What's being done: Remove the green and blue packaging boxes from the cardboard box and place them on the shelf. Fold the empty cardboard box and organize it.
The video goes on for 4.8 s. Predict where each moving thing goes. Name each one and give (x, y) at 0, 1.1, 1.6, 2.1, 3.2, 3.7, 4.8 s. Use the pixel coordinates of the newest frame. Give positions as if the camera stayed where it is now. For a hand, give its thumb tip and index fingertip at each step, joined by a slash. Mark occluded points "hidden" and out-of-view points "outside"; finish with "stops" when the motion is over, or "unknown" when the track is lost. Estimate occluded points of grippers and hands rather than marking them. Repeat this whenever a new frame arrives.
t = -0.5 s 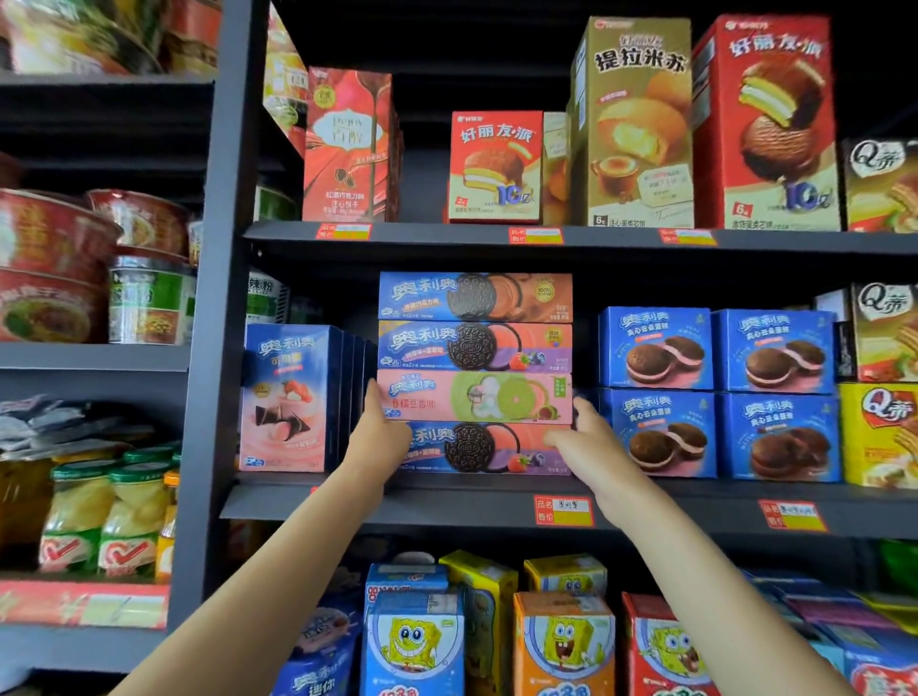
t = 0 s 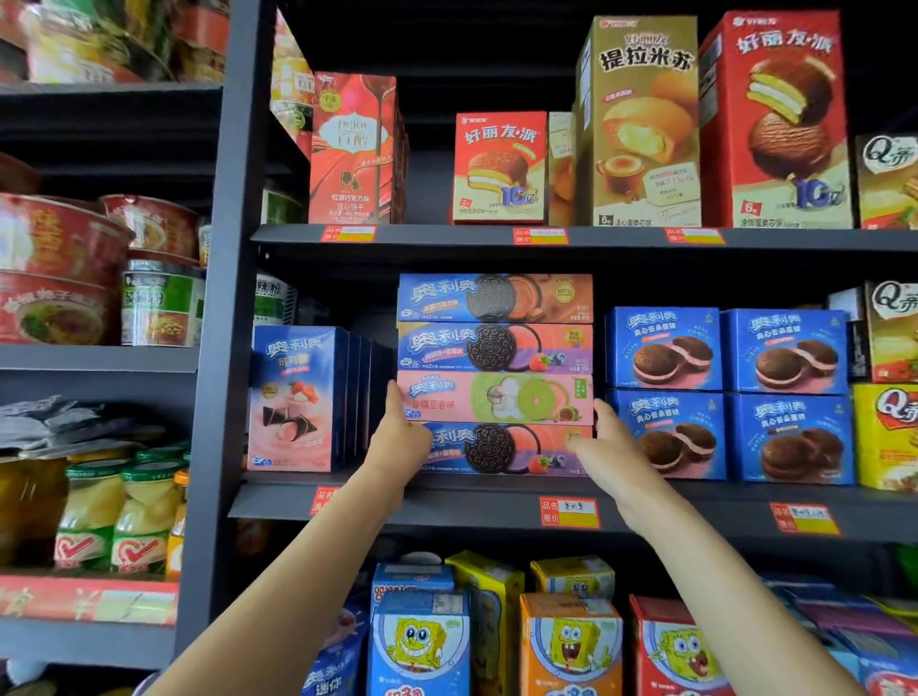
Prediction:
left hand: (414, 435)/(406, 385) (415, 455)/(412, 423) (372, 449)/(352, 401) (375, 474)/(367, 434) unknown
right hand: (570, 441)/(573, 399) (576, 450)/(577, 410) (563, 450)/(557, 391) (498, 471)/(495, 418) unknown

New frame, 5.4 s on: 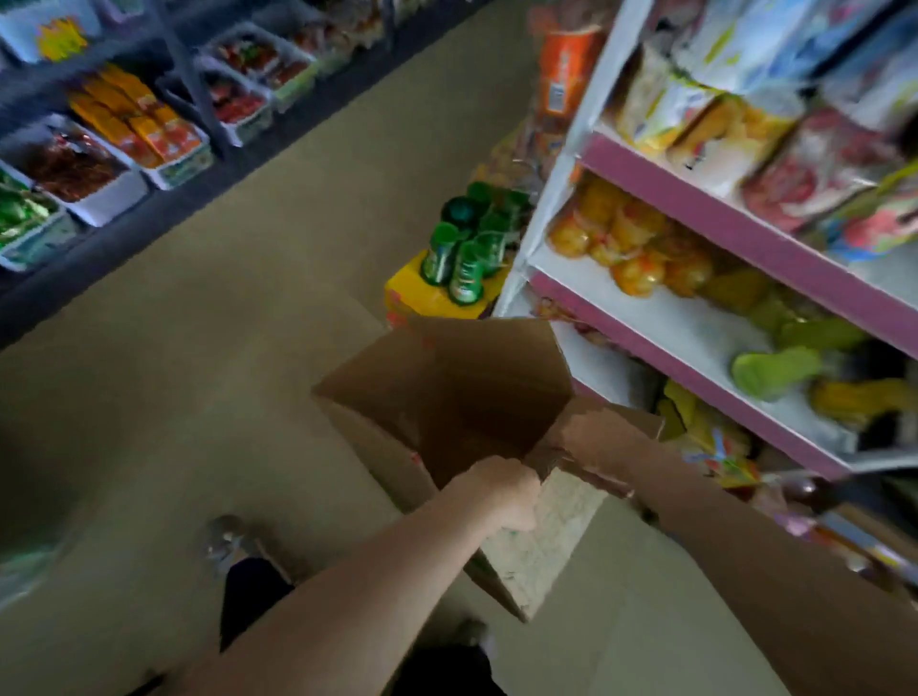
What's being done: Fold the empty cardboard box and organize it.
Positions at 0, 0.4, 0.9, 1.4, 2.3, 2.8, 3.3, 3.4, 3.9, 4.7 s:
brown cardboard box with flaps: (473, 431) (613, 518) (553, 567) (553, 567) (553, 567) (553, 567) (553, 567) (553, 567) (553, 567) hidden
plastic-lined cardboard box: outside outside outside outside outside outside (162, 430) (215, 438) (422, 539) outside
left hand: (524, 506)/(514, 513) (692, 581)/(679, 550) (473, 464)/(463, 444) outside outside outside (205, 487)/(200, 481) (271, 491)/(265, 490) (579, 607)/(560, 612) outside
right hand: (557, 450)/(552, 448) (708, 530)/(685, 522) (542, 418)/(533, 418) outside outside outside (213, 359)/(226, 386) (290, 371)/(294, 396) (609, 417)/(597, 435) outside

